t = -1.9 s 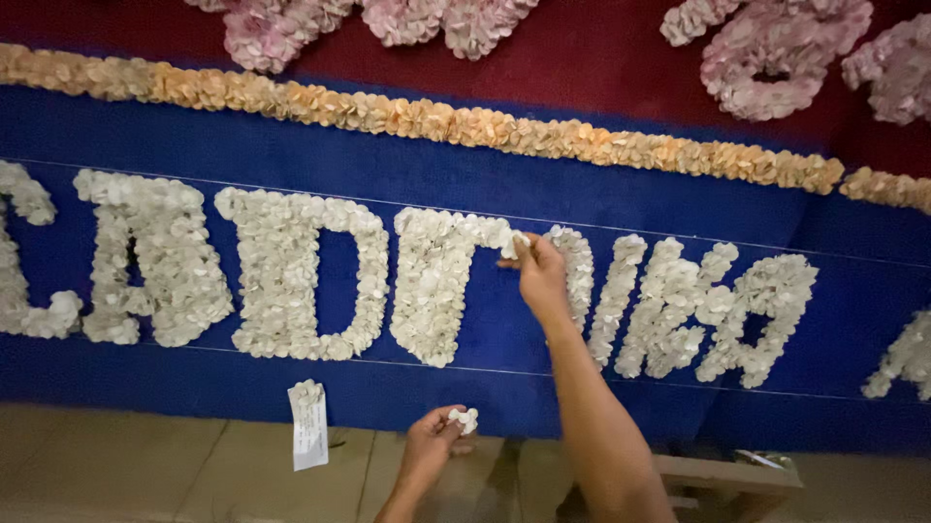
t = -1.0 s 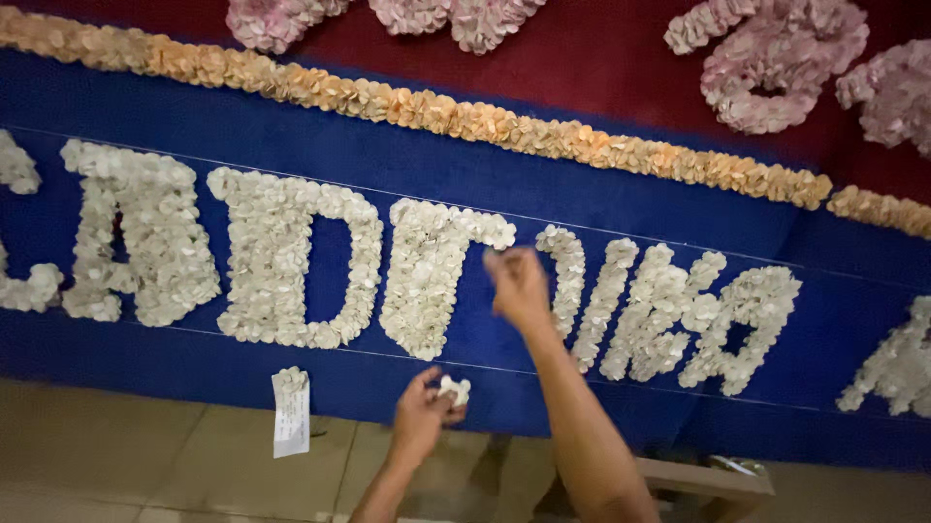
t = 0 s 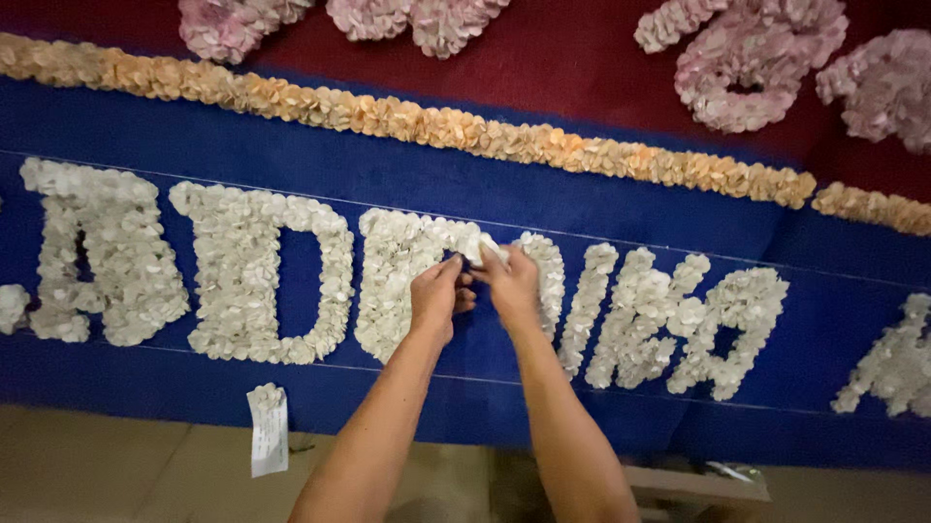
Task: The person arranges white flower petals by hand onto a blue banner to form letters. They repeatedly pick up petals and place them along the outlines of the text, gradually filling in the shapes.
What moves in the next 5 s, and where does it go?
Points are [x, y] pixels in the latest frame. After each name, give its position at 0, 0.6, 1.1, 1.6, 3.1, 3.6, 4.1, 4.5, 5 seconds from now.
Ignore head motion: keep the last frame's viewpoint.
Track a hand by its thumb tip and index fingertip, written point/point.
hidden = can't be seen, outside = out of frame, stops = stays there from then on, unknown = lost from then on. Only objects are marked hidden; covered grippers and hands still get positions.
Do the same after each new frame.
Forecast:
white fabric flower: [474, 241] [485, 252] [468, 243] [520, 258] [448, 426] [447, 430] [442, 431] [438, 425] [451, 426]
white fabric flower: [486, 254] [453, 340] [415, 409] [423, 413] [389, 473] [395, 477] stops
left hand: [457, 258]/[467, 265] [453, 355]/[452, 369] [413, 420]/[412, 437] [420, 423]/[418, 442] [422, 444]/[423, 450] [424, 447]/[425, 457] [419, 444]/[420, 453] [418, 436]/[414, 441] [429, 432]/[428, 441]
right hand: [484, 246]/[482, 247] [488, 254]/[487, 245] [469, 240]/[464, 234] [523, 262]/[509, 253] [445, 419]/[438, 427] [443, 426]/[436, 433] [441, 425]/[435, 433] [432, 424]/[429, 430] [447, 420]/[443, 427]

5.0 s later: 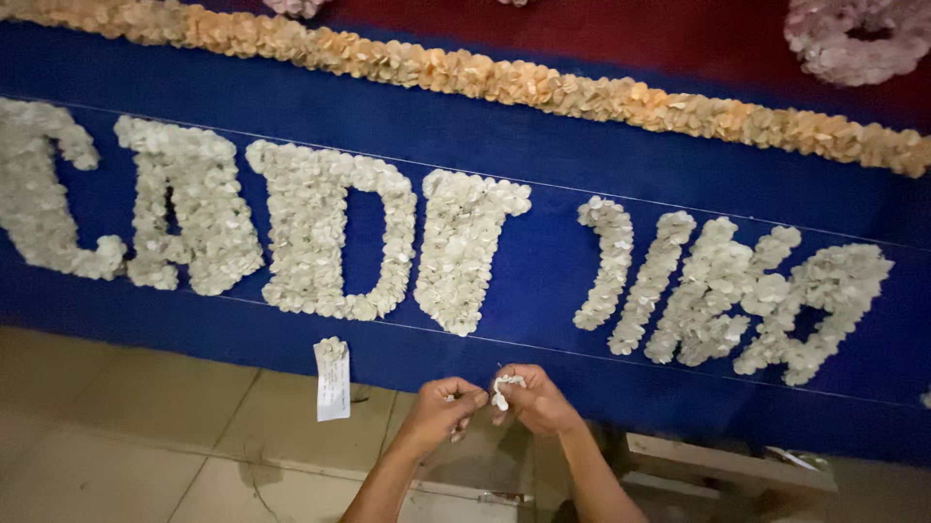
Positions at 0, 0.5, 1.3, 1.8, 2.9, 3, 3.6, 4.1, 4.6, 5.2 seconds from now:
white fabric flower: [505, 389] [517, 357] [553, 198] [536, 204] [556, 224] [548, 222] [536, 199] stops
white fabric flower: [455, 431] hidden hidden hidden hidden hidden hidden hidden [528, 294] [546, 226]
left hand: [483, 394]/[482, 402] [471, 379]/[477, 376] [466, 371]/[469, 369] [468, 375]/[470, 374] [476, 381]/[473, 379] [475, 381]/[473, 380] [480, 382]/[476, 378] [453, 353]/[460, 376] [447, 318]/[470, 310] [465, 377]/[486, 383]
right hand: [501, 384]/[496, 389] [517, 349]/[506, 355] [547, 194]/[540, 189] [534, 205]/[535, 196] [559, 224]/[557, 217] [552, 224]/[553, 214] [537, 200]/[537, 212] [518, 245]/[517, 259] [533, 292]/[528, 286] [554, 229]/[549, 222]

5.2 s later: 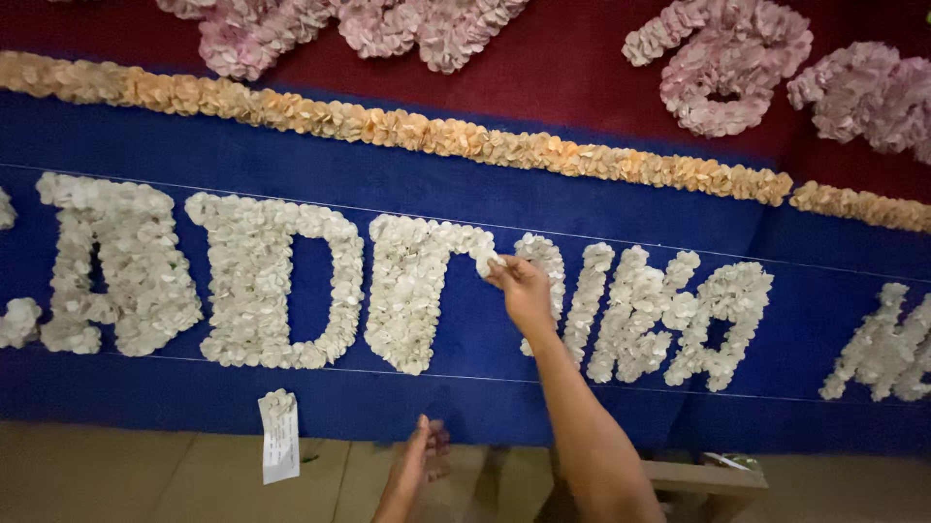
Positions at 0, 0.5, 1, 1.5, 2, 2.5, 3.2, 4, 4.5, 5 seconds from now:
white fabric flower: [527, 245] [527, 245] [519, 245] [490, 313] [488, 285] [484, 266] stops
white fabric flower: hidden hidden hidden [481, 325] [471, 349] [460, 363] [482, 305] [481, 274] stops
white fabric flower: hidden hidden hidden hidden hidden hidden [545, 262] [545, 262] [531, 260] [474, 353]
left hand: [422, 418]/[442, 424] [425, 423]/[443, 430] [448, 442]/[456, 445] [490, 338]/[472, 323] [467, 350]/[471, 347] [457, 366]/[460, 363] [460, 363]/[452, 346] [451, 408]/[444, 397] [455, 408]/[457, 403] [468, 363]/[469, 357]
right hand: [495, 267]/[490, 261] [485, 247]/[486, 273] [520, 248]/[524, 234] [492, 321]/[487, 311] [491, 286]/[485, 282] [483, 263]/[481, 264] [484, 303]/[476, 300] [482, 272]/[508, 275] [538, 261]/[530, 254] [478, 353]/[468, 351]

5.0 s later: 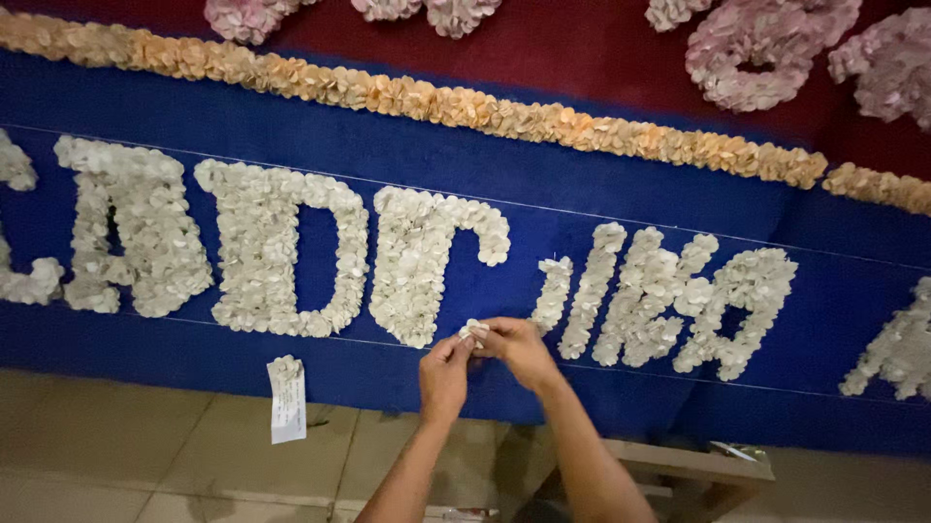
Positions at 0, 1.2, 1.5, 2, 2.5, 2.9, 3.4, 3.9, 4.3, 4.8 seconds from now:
white fabric flower: [476, 330] [490, 261] [490, 261] [490, 261] [490, 261] [490, 261] hidden hidden hidden hidden
white fabric flower: [468, 338] [463, 347] [485, 297] [487, 278] [489, 274] [489, 274] [489, 274] [489, 274] hidden hidden
white fabric flower: hidden hidden hidden [556, 265] [556, 265] [546, 266] [474, 345] [482, 304] [484, 285] [489, 285]
white fabric flower: hidden hidden hidden hidden hidden hidden [465, 356] [450, 379] [453, 382] [478, 336]
left hand: [470, 340]/[472, 334] [464, 349]/[463, 339] [468, 362]/[461, 343] [460, 384]/[460, 374] [453, 391]/[456, 385] [463, 396]/[469, 391] [462, 358]/[462, 349] [451, 378]/[451, 375] [453, 380]/[455, 374] [464, 380]/[447, 356]
right hand: [480, 331]/[470, 328] [473, 308]/[477, 312] [488, 290]/[484, 292] [491, 277]/[489, 275] [511, 273]/[527, 280] [551, 266]/[546, 258] [479, 345]/[469, 344] [485, 300]/[481, 299] [487, 279]/[500, 284] [477, 335]/[470, 334]

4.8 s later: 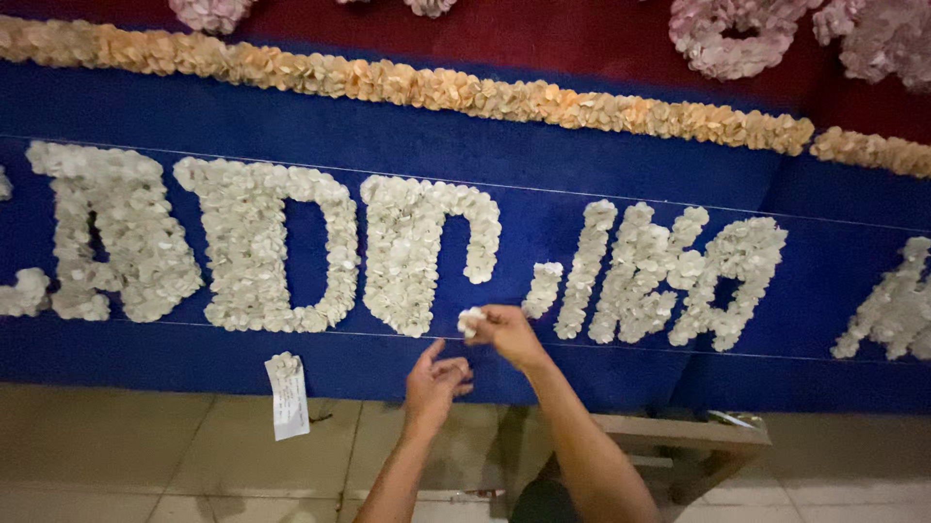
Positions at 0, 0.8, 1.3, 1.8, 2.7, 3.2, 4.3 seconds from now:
white fabric flower: [471, 321] [467, 285] [466, 276] [471, 281] [471, 281] hidden hidden
white fabric flower: [548, 272] [548, 272] [548, 272] [539, 271] [463, 300] [466, 284] [473, 282]
white fabric flower: hidden hidden hidden hidden [422, 367] [422, 364] [459, 291]
left hand: [460, 366]/[441, 343] [445, 389]/[438, 373] [438, 390]/[434, 377] [451, 396]/[453, 390] [420, 368]/[426, 363] [423, 365]/[418, 352] [421, 392]/[417, 375]
right hand: [470, 320]/[463, 320] [468, 284]/[467, 282] [469, 273]/[484, 284] [549, 270]/[542, 259] [468, 300]/[461, 298] [461, 290]/[472, 301] [459, 288]/[466, 301]

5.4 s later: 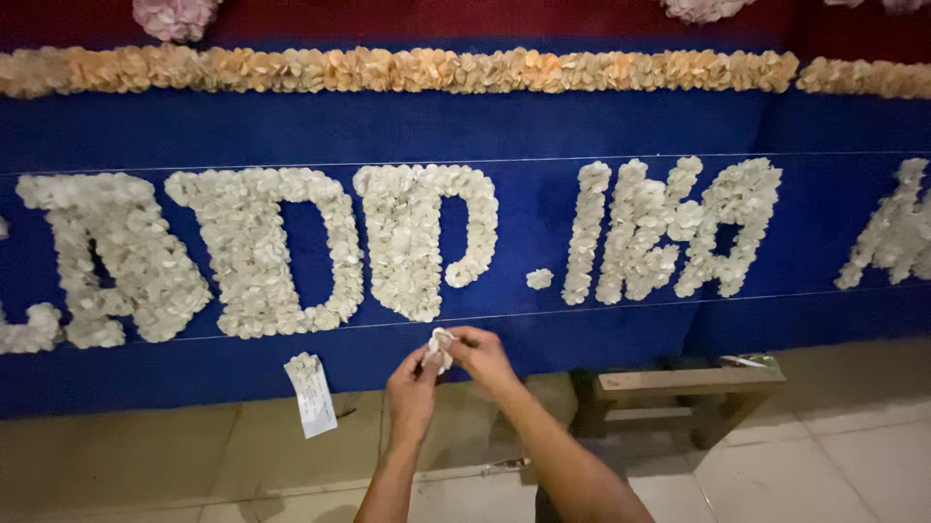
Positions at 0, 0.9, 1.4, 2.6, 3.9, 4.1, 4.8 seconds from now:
white fabric flower: [442, 340] [448, 274] [450, 274] hidden hidden hidden hidden
white fabric flower: [435, 356] [431, 359] [422, 359] [435, 370] [465, 406] [471, 404] [464, 322]
white fabric flower: [540, 279] [540, 279] [540, 279] [443, 292] [449, 280] stops
left hand: [439, 356]/[433, 341] [425, 360]/[431, 359] [423, 361]/[425, 361] [432, 371]/[433, 371] [464, 404]/[459, 407] [468, 402]/[466, 407] [417, 334]/[420, 337]
right hand: [446, 340]/[440, 335] [452, 274]/[451, 275] [502, 304]/[506, 308] [442, 290]/[441, 286] [470, 403]/[461, 401] [479, 396]/[475, 398] [468, 325]/[462, 320]

